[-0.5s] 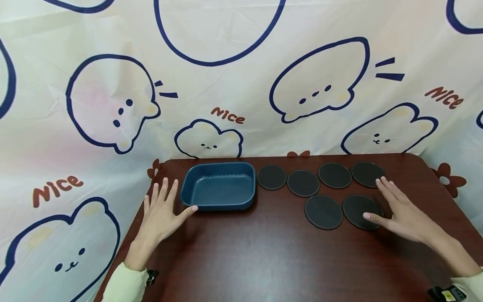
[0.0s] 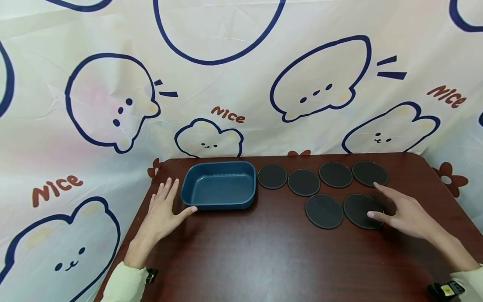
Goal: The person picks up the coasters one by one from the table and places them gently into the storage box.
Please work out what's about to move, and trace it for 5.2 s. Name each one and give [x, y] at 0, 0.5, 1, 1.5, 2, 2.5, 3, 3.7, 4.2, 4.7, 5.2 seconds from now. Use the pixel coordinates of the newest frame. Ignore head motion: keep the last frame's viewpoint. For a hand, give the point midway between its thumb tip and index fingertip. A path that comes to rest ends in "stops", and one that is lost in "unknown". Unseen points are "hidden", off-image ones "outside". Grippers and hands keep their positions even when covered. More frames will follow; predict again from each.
round black coaster: [364, 211] [364, 211] [364, 211] [364, 211] [364, 211] [366, 212] [367, 213] [369, 215] [366, 209] [363, 205] [353, 199]

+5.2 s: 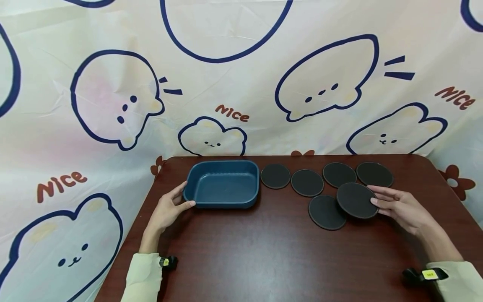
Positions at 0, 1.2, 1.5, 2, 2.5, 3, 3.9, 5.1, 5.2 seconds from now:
round black coaster: [358, 200] [333, 191] [326, 189] [320, 188] [309, 185] [299, 182] [277, 177] [251, 176] [249, 175]
right hand: [363, 193] [339, 183] [332, 182] [327, 180] [317, 178] [306, 174] [284, 169] [258, 167] [256, 167]

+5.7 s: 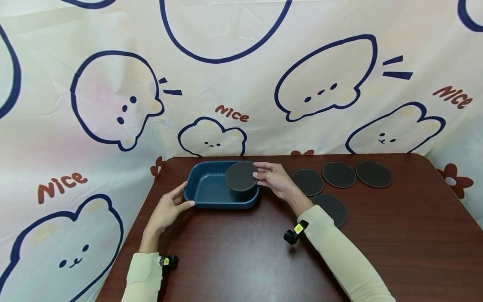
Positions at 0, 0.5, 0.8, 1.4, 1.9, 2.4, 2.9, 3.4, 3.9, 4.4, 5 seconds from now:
round black coaster: [242, 176] [238, 178] [236, 179] [235, 180] [239, 183] [239, 188] stops
right hand: [248, 168] [243, 169] [241, 170] [240, 171] [238, 172] [246, 166] [273, 168] [297, 172] [318, 180] [326, 189] [323, 201]

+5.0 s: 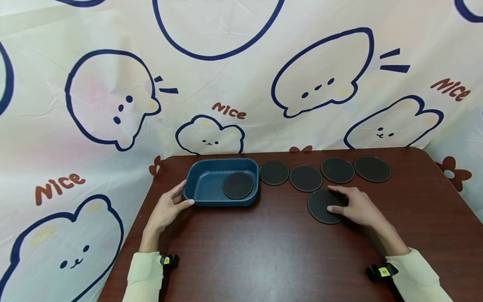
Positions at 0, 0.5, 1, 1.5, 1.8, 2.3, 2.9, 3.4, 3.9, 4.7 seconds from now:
round black coaster: [327, 206] [326, 207] [326, 207] [325, 206] [326, 206] [330, 205] [329, 199] [329, 195] [328, 189] [322, 181]
right hand: [322, 197] [321, 199] [319, 201] [319, 198] [322, 196] [329, 195] [333, 191] [335, 187] [334, 182] [330, 175]

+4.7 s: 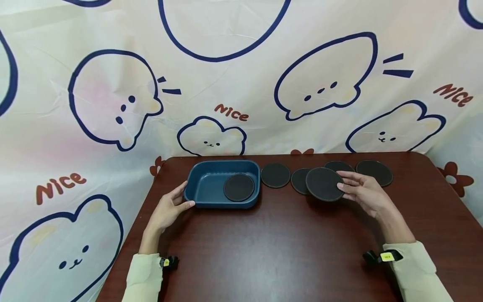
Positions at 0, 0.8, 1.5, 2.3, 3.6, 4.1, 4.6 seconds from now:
round black coaster: [325, 184] [313, 181] [304, 177] [289, 175] [269, 173] [263, 173] [255, 174]
right hand: [332, 178] [321, 173] [310, 170] [295, 169] [277, 165] [271, 166] [262, 167]

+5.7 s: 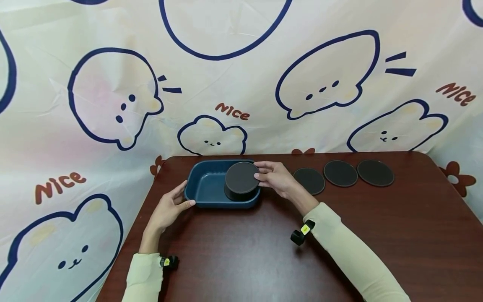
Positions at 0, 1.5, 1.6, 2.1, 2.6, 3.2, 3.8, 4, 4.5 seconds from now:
round black coaster: [243, 178] [241, 184] [242, 185] stops
right hand: [250, 169] [241, 172] [242, 171] [255, 167] [274, 166] [303, 163] [329, 164] [337, 164] [357, 165]

